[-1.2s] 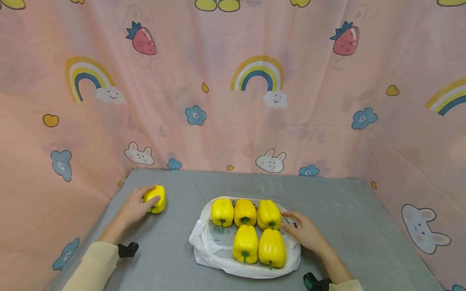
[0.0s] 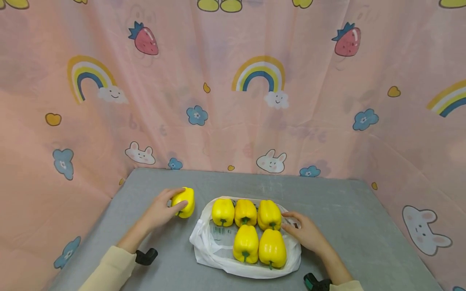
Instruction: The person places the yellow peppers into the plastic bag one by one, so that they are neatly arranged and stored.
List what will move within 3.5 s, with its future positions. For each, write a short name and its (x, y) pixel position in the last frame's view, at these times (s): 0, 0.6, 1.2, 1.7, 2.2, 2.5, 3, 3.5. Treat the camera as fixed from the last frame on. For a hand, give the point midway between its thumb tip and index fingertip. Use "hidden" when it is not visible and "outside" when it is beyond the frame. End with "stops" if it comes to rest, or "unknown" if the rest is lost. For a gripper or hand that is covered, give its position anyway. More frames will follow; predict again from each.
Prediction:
yellow bell pepper: (184, 202) (192, 203) (205, 206) (210, 214) (212, 224) (214, 230) (214, 236) (218, 237)
left hand: (194, 195) (202, 196) (214, 201) (220, 207) (224, 216) (225, 221) (226, 226) (229, 227)

